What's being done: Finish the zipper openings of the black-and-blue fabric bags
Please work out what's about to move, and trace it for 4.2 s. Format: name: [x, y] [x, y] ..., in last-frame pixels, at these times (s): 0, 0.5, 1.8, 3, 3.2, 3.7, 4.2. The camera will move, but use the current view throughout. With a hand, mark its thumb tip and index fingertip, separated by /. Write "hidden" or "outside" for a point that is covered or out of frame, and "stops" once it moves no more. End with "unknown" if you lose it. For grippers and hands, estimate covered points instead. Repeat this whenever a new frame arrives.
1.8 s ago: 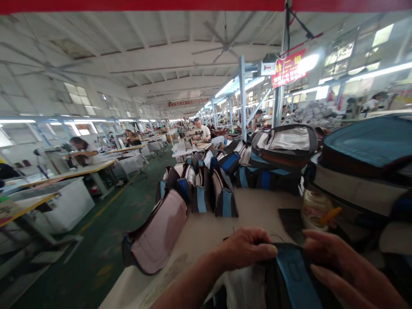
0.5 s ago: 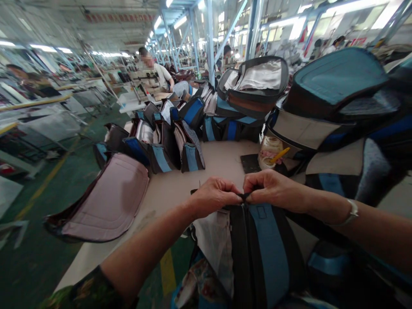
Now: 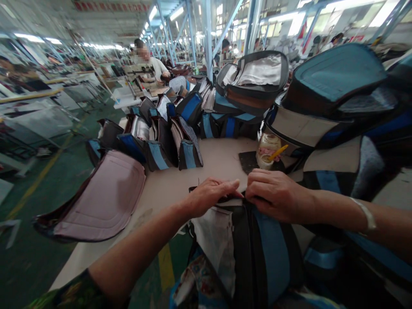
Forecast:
black bag with blue stripe and patterned lining: [247, 253] [249, 253] [204, 299] [211, 289] [212, 290] [212, 289] [211, 279]
left hand: [243, 189]/[242, 205] [249, 207]/[238, 215] [210, 226]/[211, 214] [218, 222]/[217, 220] [218, 221]/[216, 220] [219, 219]/[216, 219] [216, 216]/[215, 224]
right hand: [252, 199]/[250, 202] [252, 200]/[258, 205] [226, 240]/[234, 223] [227, 221]/[229, 216] [227, 222]/[231, 217] [228, 224]/[231, 217] [229, 213]/[230, 217]

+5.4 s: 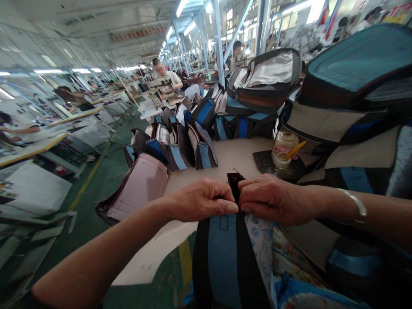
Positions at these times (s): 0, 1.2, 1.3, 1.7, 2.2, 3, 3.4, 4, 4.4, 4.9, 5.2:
black bag with blue stripe and patterned lining: [232, 259] [234, 247] [239, 243] [236, 225] [269, 240] [282, 253] [275, 245] [275, 245] [276, 253] [285, 258] [279, 247]
left hand: [238, 202]/[232, 212] [229, 192]/[220, 199] [235, 188]/[231, 193] [215, 196]/[208, 193] [269, 211]/[251, 202] [267, 203]/[260, 201] [267, 198]/[254, 200] [258, 198]/[255, 205] [267, 207]/[257, 215] [272, 202]/[265, 210] [245, 199]/[240, 204]
right hand: [243, 210]/[255, 213] [246, 204]/[263, 208] [238, 198]/[251, 204] [273, 205]/[271, 197] [270, 205]/[255, 186] [270, 201]/[269, 200] [267, 197]/[265, 197] [267, 196]/[265, 197] [282, 211]/[277, 216] [278, 200]/[286, 205] [272, 196]/[267, 197]

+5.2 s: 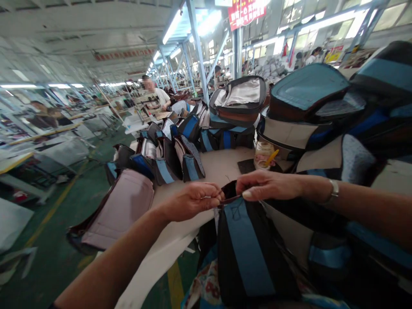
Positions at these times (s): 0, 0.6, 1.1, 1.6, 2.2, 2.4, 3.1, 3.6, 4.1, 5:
black bag with blue stripe and patterned lining: [252, 245] [241, 257] [241, 255] [242, 255] [242, 258] [243, 257] [242, 250] [245, 252] [243, 251] [243, 254]
left hand: [223, 204]/[221, 210] [241, 225]/[228, 225] [230, 217]/[231, 223] [228, 218]/[227, 226] [236, 221]/[233, 230] [235, 221]/[231, 230] [235, 214]/[223, 227] [232, 219]/[230, 227] [231, 218]/[237, 221] [235, 226]/[239, 230]
right hand: [244, 199]/[244, 200] [240, 221]/[235, 208] [237, 216]/[234, 209] [237, 213]/[236, 213] [245, 206]/[239, 208] [237, 206]/[239, 213] [243, 219]/[243, 224] [240, 213]/[242, 219] [247, 210]/[240, 208] [245, 216]/[248, 222]

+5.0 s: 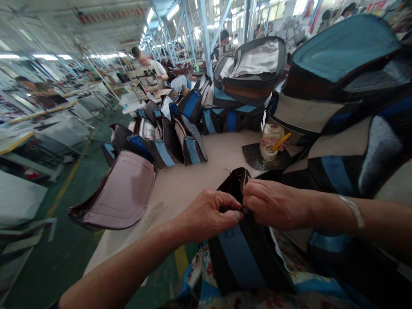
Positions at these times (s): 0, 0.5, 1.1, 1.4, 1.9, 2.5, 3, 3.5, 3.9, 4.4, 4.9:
black bag with blue stripe and patterned lining: [246, 242] [247, 244] [246, 240] [245, 236] [250, 240] [266, 214] outside outside stops
black bag with blue panel and brown stripe: [250, 70] [250, 70] [250, 70] [250, 70] [250, 70] [250, 70] [250, 70] [250, 70] [240, 66] outside [254, 199]
left hand: [240, 216]/[244, 220] [241, 211]/[238, 223] [232, 210]/[233, 218] [234, 201]/[231, 213] [234, 208]/[224, 215] [311, 180]/[289, 189] [276, 168]/[270, 163] [207, 172]/[208, 171] [205, 174]/[206, 173] [197, 170]/[197, 166] [241, 168]/[243, 163]
right hand: [252, 206]/[254, 212] [258, 221]/[257, 219] [242, 201]/[239, 204] [246, 203]/[251, 207] [239, 209]/[246, 211] [326, 219]/[332, 229] unknown

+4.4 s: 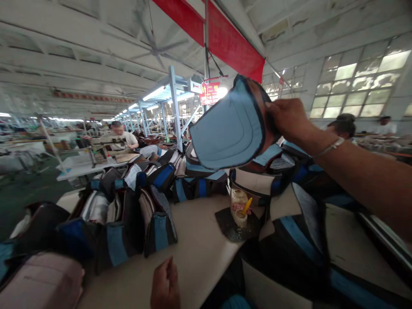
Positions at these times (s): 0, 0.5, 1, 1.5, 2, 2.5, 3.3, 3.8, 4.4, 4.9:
black bag with blue panel and brown stripe: [233, 124] [256, 302] outside outside outside outside outside outside outside outside
left hand: [173, 265]/[172, 257] [232, 255]/[231, 247] outside/[267, 295] [283, 307]/[274, 305] [275, 300]/[272, 299] [273, 294]/[270, 298] [271, 299]/[270, 305] [276, 300]/[271, 303] [280, 300]/[269, 305] [272, 304]/[271, 308]
right hand: [271, 101]/[271, 118] [279, 283]/[278, 295] [297, 295]/[273, 258] outside/[281, 297] [280, 298]/[280, 295] [279, 294]/[276, 291] [282, 295]/[279, 294] [281, 302]/[278, 296] [281, 299]/[279, 295] [282, 301]/[281, 299]

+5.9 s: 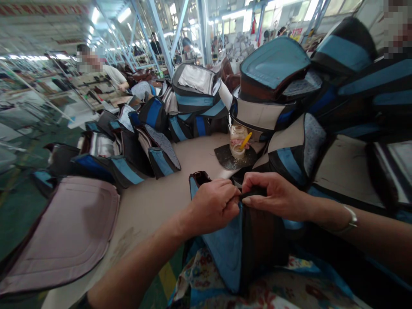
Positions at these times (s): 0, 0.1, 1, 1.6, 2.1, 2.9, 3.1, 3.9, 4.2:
black bag with blue panel and brown stripe: [238, 239] [238, 238] [239, 237] [250, 242] [260, 259] [199, 277] [197, 277] [199, 259] [198, 258]
left hand: [234, 200]/[237, 205] [236, 199]/[237, 202] [235, 197]/[236, 203] [254, 213]/[244, 225] [233, 210]/[226, 220] [187, 231]/[189, 226] [188, 230]/[188, 231] [192, 217]/[190, 222] [188, 215]/[188, 224]
right hand: [245, 202]/[248, 199] [245, 201]/[248, 199] [255, 202]/[249, 206] [266, 186]/[258, 190] [251, 209]/[251, 207] [196, 227]/[198, 214] [196, 231]/[195, 218] [195, 216]/[196, 213] [189, 216]/[192, 207]

